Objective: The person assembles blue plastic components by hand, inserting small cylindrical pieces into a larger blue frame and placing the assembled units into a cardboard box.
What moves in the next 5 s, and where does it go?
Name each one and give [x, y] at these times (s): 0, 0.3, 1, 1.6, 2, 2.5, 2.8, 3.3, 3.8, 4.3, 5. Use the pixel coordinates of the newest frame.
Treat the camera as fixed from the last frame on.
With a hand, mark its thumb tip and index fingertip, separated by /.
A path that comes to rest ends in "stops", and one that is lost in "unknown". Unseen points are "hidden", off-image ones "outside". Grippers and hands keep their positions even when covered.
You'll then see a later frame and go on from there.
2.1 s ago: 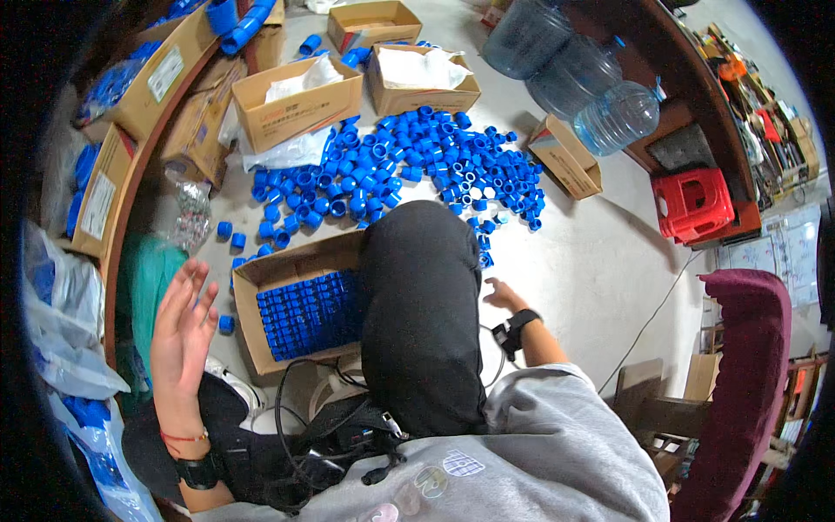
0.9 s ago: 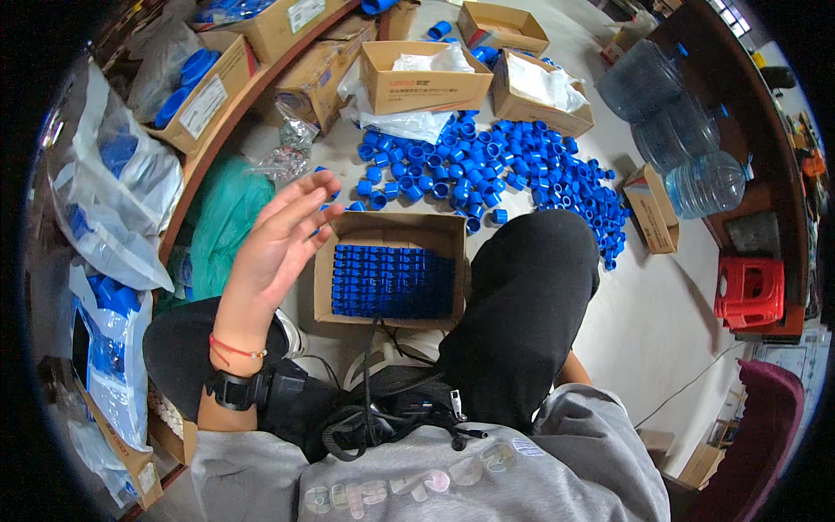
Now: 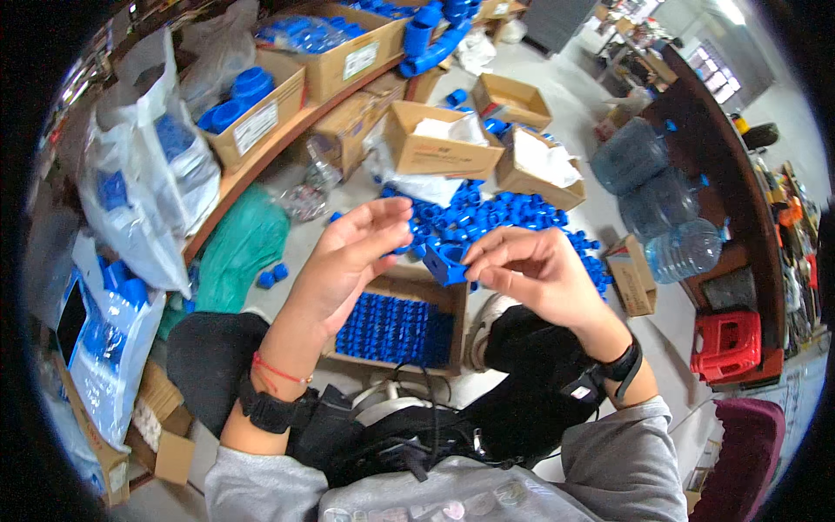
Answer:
blue plastic pipe clip: [445, 265] [412, 263] [410, 272] hidden hidden hidden [416, 281] [429, 252] [418, 252] [430, 287] hidden
left hand: [404, 228]/[406, 204] [391, 250]/[388, 232] [408, 269]/[394, 244] [398, 259]/[393, 241] [386, 238]/[386, 221] [378, 238]/[379, 223] [395, 232]/[394, 218] [404, 250]/[408, 258] [395, 256]/[393, 258] [414, 280]/[410, 275] [413, 305]/[416, 305]
right hand: [486, 273]/[476, 273] [452, 263]/[437, 263] [442, 268]/[424, 280] [430, 260]/[420, 268] [418, 315]/[419, 291] [417, 322]/[417, 301] [417, 289]/[411, 267] [436, 269]/[425, 222] [436, 266]/[432, 230] [442, 283]/[439, 276] [449, 301]/[452, 303]

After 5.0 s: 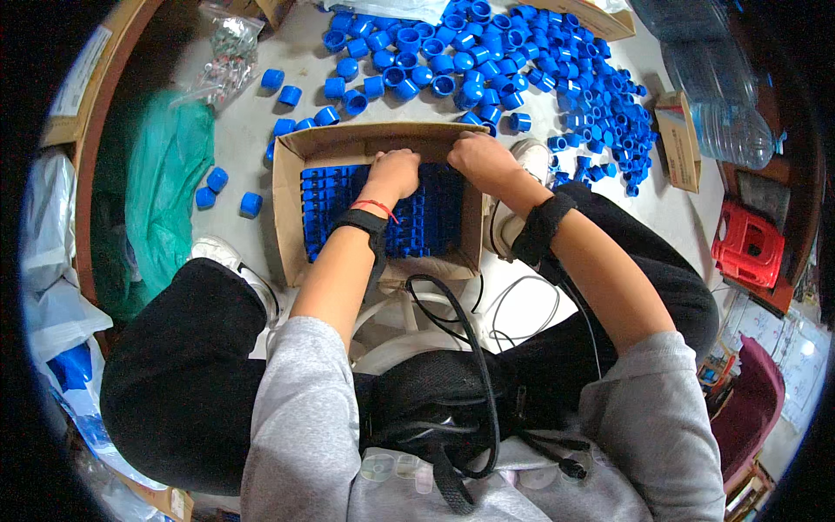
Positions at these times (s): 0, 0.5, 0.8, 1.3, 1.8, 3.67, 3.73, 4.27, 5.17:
left hand: [408, 166]/[411, 163] [408, 172]/[419, 160] [418, 169]/[423, 167] [414, 170]/[423, 164] [417, 169]/[426, 163] [412, 168]/[423, 158] [413, 168]/[423, 158] [426, 163]/[432, 151] [424, 163]/[432, 157]
right hand: [459, 161]/[463, 162] [458, 160]/[464, 163] [458, 162]/[465, 167] [461, 162]/[464, 164] [460, 160]/[465, 164] [449, 156]/[460, 148] [449, 157]/[460, 148] [460, 152]/[460, 149] [556, 147]/[546, 144]

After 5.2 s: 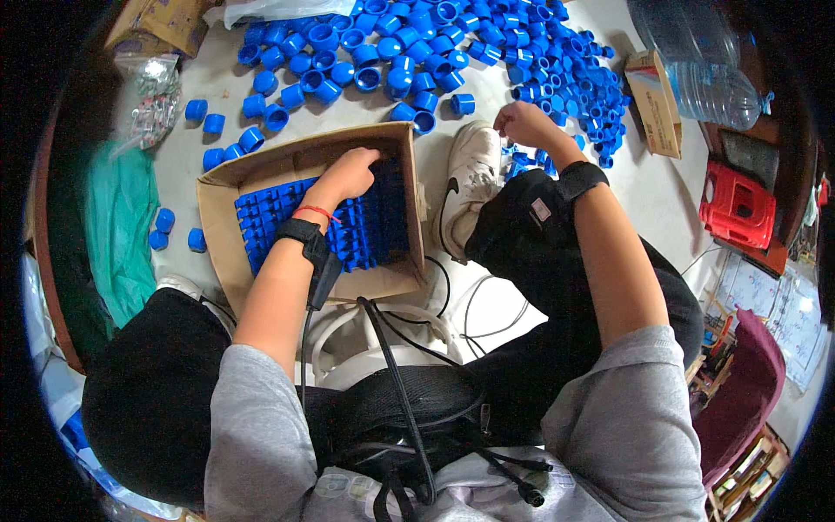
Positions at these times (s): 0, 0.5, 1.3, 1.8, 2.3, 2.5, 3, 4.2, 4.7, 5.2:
left hand: [363, 165]/[372, 157] [359, 164]/[363, 160] [354, 166]/[358, 159] [346, 173]/[352, 167] [354, 173]/[360, 166] [356, 171]/[364, 162] [357, 171]/[362, 164] [290, 182]/[295, 173] [286, 181]/[292, 172] [291, 173]/[299, 165]
right hand: [509, 126]/[498, 123] [515, 135]/[507, 134] [461, 136]/[457, 138] [385, 163]/[387, 162] [389, 157]/[392, 149] [389, 157]/[395, 146] [390, 157]/[396, 148] [394, 161]/[397, 156] [387, 158]/[383, 157] [664, 35]/[632, 16]

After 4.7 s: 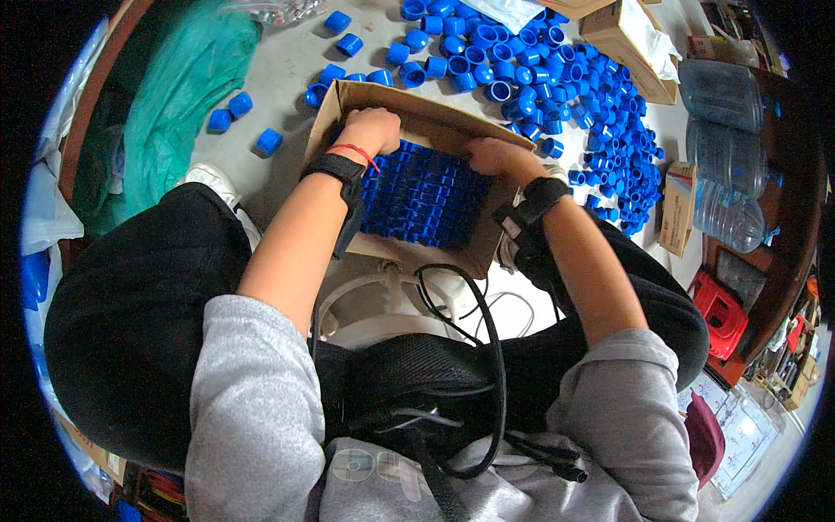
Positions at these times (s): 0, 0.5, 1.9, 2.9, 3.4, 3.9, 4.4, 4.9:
blue plastic pipe clip: hidden hidden [566, 227] [798, 323] [640, 266] [672, 290] [729, 254] [714, 264]
blue plastic pipe clip: hidden hidden hidden hidden [640, 145] [619, 150] [565, 271] [565, 266]
blue plastic pipe clip: hidden hidden hidden [802, 295] [525, 219] [542, 255] [461, 284] [453, 284]
left hand: [390, 132]/[393, 128] [393, 128]/[400, 125] [278, 102]/[302, 79] unknown
right hand: [482, 160]/[474, 157] [725, 172]/[710, 150] [548, 223]/[562, 218] [753, 378]/[791, 313] [562, 353]/[576, 240] [597, 376]/[635, 276] [656, 326]/[711, 234] [632, 342]/[701, 228]

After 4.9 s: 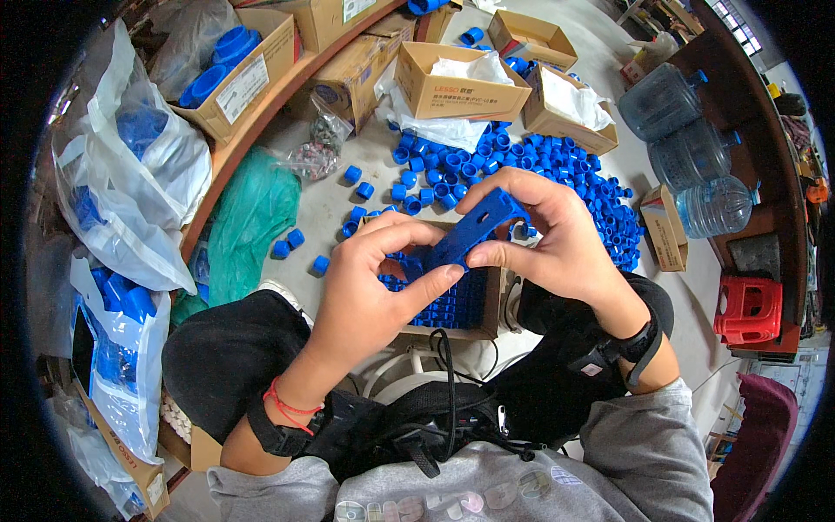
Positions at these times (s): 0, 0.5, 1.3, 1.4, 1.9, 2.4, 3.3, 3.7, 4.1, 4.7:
blue plastic pipe clip: [491, 217] [488, 217] [474, 231] [475, 231] [472, 236] [455, 218] [460, 215] [463, 218] [410, 223] [398, 244]
blue plastic pipe clip: [406, 266] [403, 266] [405, 262] [405, 261] [400, 264] [385, 253] [383, 252] [386, 248] [315, 219] hidden
left hand: [452, 274]/[438, 245] [454, 269]/[441, 244] [453, 271]/[440, 240] [450, 270]/[439, 239] [448, 268]/[437, 244] [432, 254]/[426, 226] [435, 250]/[426, 218] [438, 252]/[427, 216] [294, 161]/[341, 162] [241, 177]/[284, 180]
right hand: [473, 261]/[470, 209] [477, 250]/[476, 215] [472, 259]/[465, 231] [468, 261]/[461, 231] [462, 266]/[455, 221] [486, 285]/[467, 239] [464, 224]/[461, 251] [476, 224]/[472, 234] [421, 223]/[425, 233] [401, 241]/[413, 241]

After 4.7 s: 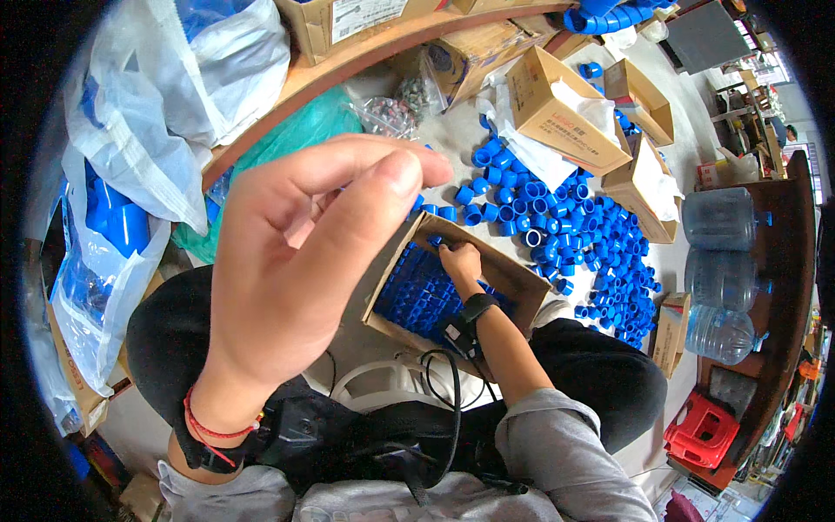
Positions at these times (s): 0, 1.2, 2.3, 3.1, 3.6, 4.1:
left hand: [390, 163]/[430, 183] [448, 177]/[472, 185] [463, 172]/[473, 185] stops

